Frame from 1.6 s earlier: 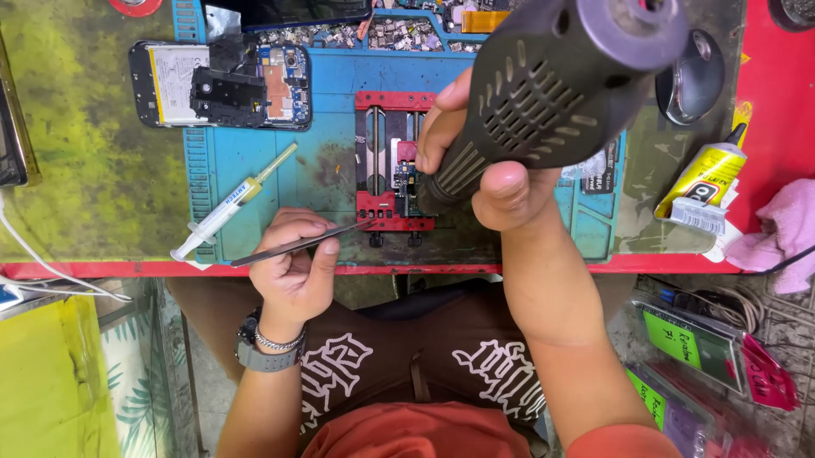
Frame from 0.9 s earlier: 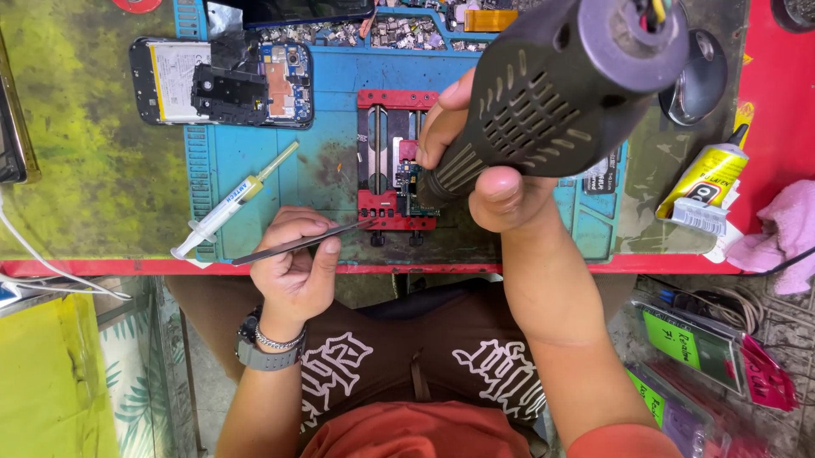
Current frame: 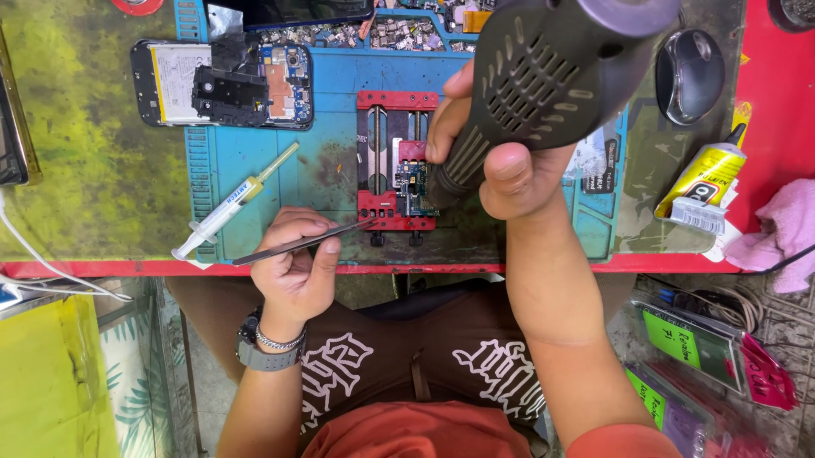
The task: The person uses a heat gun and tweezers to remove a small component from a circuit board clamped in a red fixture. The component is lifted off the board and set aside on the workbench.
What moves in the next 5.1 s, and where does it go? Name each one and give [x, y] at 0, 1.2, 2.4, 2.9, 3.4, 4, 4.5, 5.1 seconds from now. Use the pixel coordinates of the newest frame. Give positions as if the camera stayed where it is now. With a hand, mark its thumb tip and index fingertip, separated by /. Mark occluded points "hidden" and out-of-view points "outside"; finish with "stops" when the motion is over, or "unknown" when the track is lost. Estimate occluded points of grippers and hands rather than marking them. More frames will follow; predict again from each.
black heat gun: [540, 84] [521, 92] [527, 93] [546, 73] [556, 61] [546, 56] [530, 59] [541, 70]
right hand: [501, 158]/[456, 87] [494, 166]/[444, 98] [495, 166]/[457, 102] [508, 144]/[475, 78] [524, 125]/[488, 68] [519, 118]/[472, 66] [505, 127]/[466, 73] [504, 134]/[488, 65]

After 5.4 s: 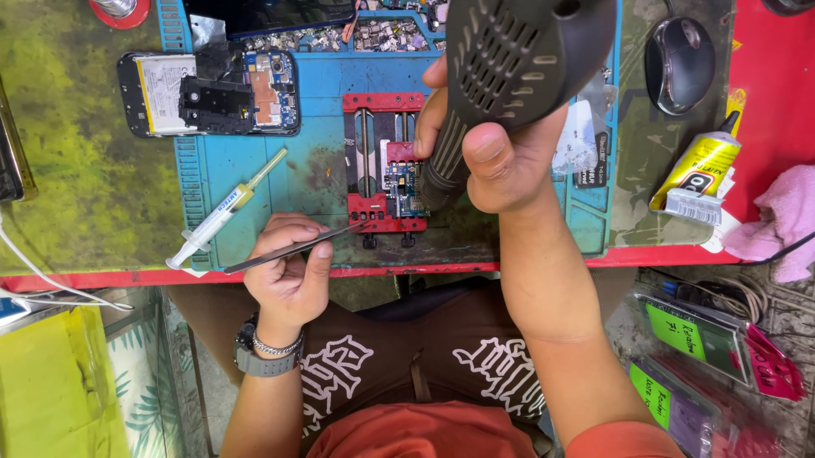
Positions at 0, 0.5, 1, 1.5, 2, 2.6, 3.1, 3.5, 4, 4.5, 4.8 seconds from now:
black heat gun: [502, 66] [514, 60] [516, 84] [497, 79] [508, 77] [512, 75] [506, 84] stops
right hand: [474, 135]/[453, 73] [491, 131]/[454, 70] [483, 154]/[445, 87] [466, 148]/[449, 78] [477, 140]/[455, 74] [479, 141]/[455, 78] [467, 151]/[447, 85] [464, 152]/[447, 79] [469, 146]/[452, 78] [464, 154]/[438, 91] [470, 157]/[445, 90]

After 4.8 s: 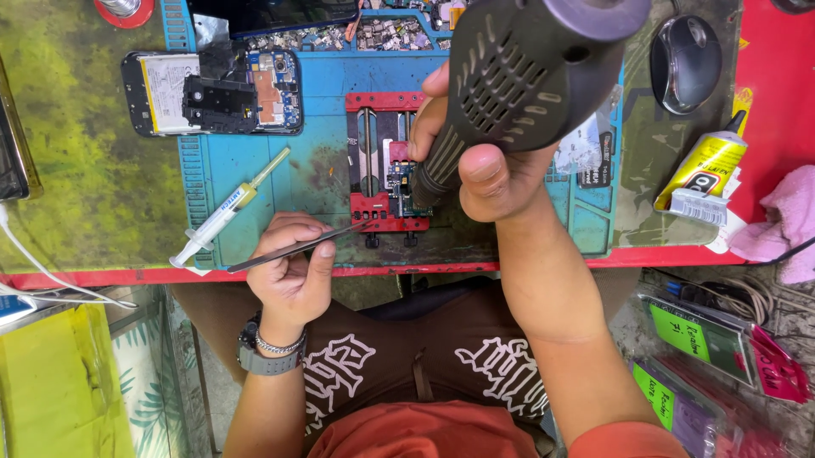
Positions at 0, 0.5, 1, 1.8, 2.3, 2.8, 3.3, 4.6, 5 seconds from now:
black heat gun: [509, 89] [509, 97] [506, 99] [518, 98] [522, 93] [504, 101] [491, 106] [512, 112] [527, 89]
metal tweezers: [298, 247] [298, 247] [299, 246] [298, 247] [298, 247] [298, 246] [299, 247] [298, 246] [325, 256]
left hand: [327, 243]/[316, 234] [328, 243]/[317, 233] [329, 242]/[318, 233] [328, 243]/[317, 233] [328, 243]/[317, 233] [328, 242]/[317, 233] [328, 242]/[319, 232] [327, 242]/[317, 233] [353, 242]/[342, 237]
right hand: [473, 157]/[448, 90] [474, 166]/[448, 96] [465, 167]/[455, 91] [482, 168]/[441, 96] [486, 162]/[448, 94] [474, 173]/[450, 94] [463, 183]/[442, 110] [470, 181]/[430, 102] [490, 157]/[437, 95]

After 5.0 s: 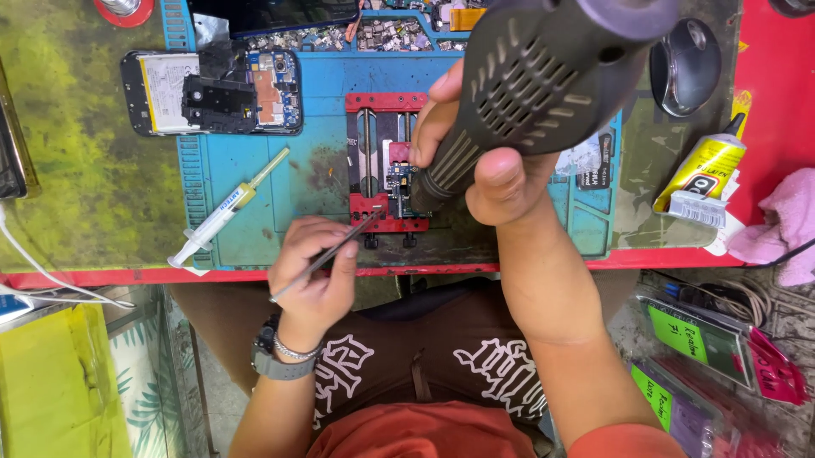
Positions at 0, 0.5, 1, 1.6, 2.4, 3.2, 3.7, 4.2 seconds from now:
black heat gun: [528, 92] [549, 74] [542, 76] [543, 79] [545, 78] [545, 74] [538, 74] [526, 77]
metal tweezers: [325, 257] [356, 269] [363, 269] stops
left hand: [353, 243]/[342, 238] [383, 256]/[367, 254] [389, 257]/[373, 255] [389, 260]/[375, 257] stops
right hand: [491, 159]/[438, 97] [507, 142]/[465, 81] [508, 146]/[461, 82] [506, 151]/[458, 91] [505, 147]/[464, 86] [509, 144]/[460, 85] [504, 145]/[452, 84] [498, 150]/[448, 86]

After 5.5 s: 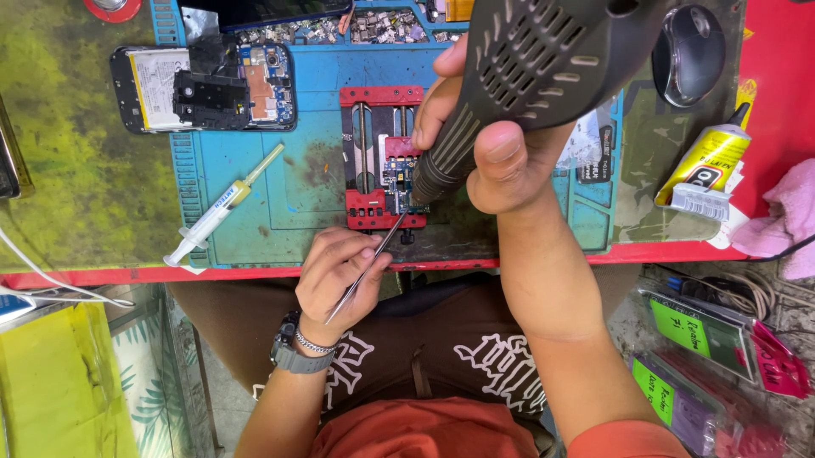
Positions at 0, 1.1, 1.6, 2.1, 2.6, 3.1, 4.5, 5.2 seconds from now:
black heat gun: [530, 61] [521, 78] [530, 77] [522, 88] [523, 85] [526, 68] [531, 72] [528, 77]
metal tweezers: [364, 270] [347, 260] stops
left hand: [388, 260]/[373, 257] [373, 255]/[354, 251] stops
right hand: [494, 136]/[451, 69] [485, 150]/[447, 85] [504, 144]/[451, 70] [491, 162]/[436, 87] [492, 159]/[439, 85] [504, 142]/[448, 72] [498, 146]/[444, 75] [495, 155]/[438, 82]

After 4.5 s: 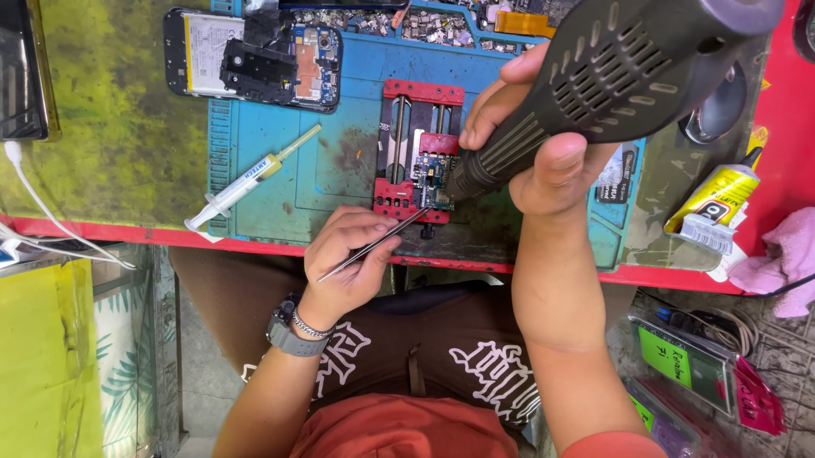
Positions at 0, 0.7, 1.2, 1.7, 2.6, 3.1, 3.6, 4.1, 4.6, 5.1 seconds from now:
black heat gun: [601, 81] [596, 86] [594, 89] [605, 90] [593, 92] [593, 92] [590, 87] [584, 93] [592, 103] [568, 110]
right hand: [564, 144]/[509, 76] [559, 153]/[501, 82] [557, 155]/[502, 84] [561, 152]/[511, 76] [553, 154]/[503, 82] [550, 151]/[505, 83] [551, 152]/[505, 87] [546, 160]/[497, 91] [551, 162]/[503, 94] [528, 173]/[481, 103]

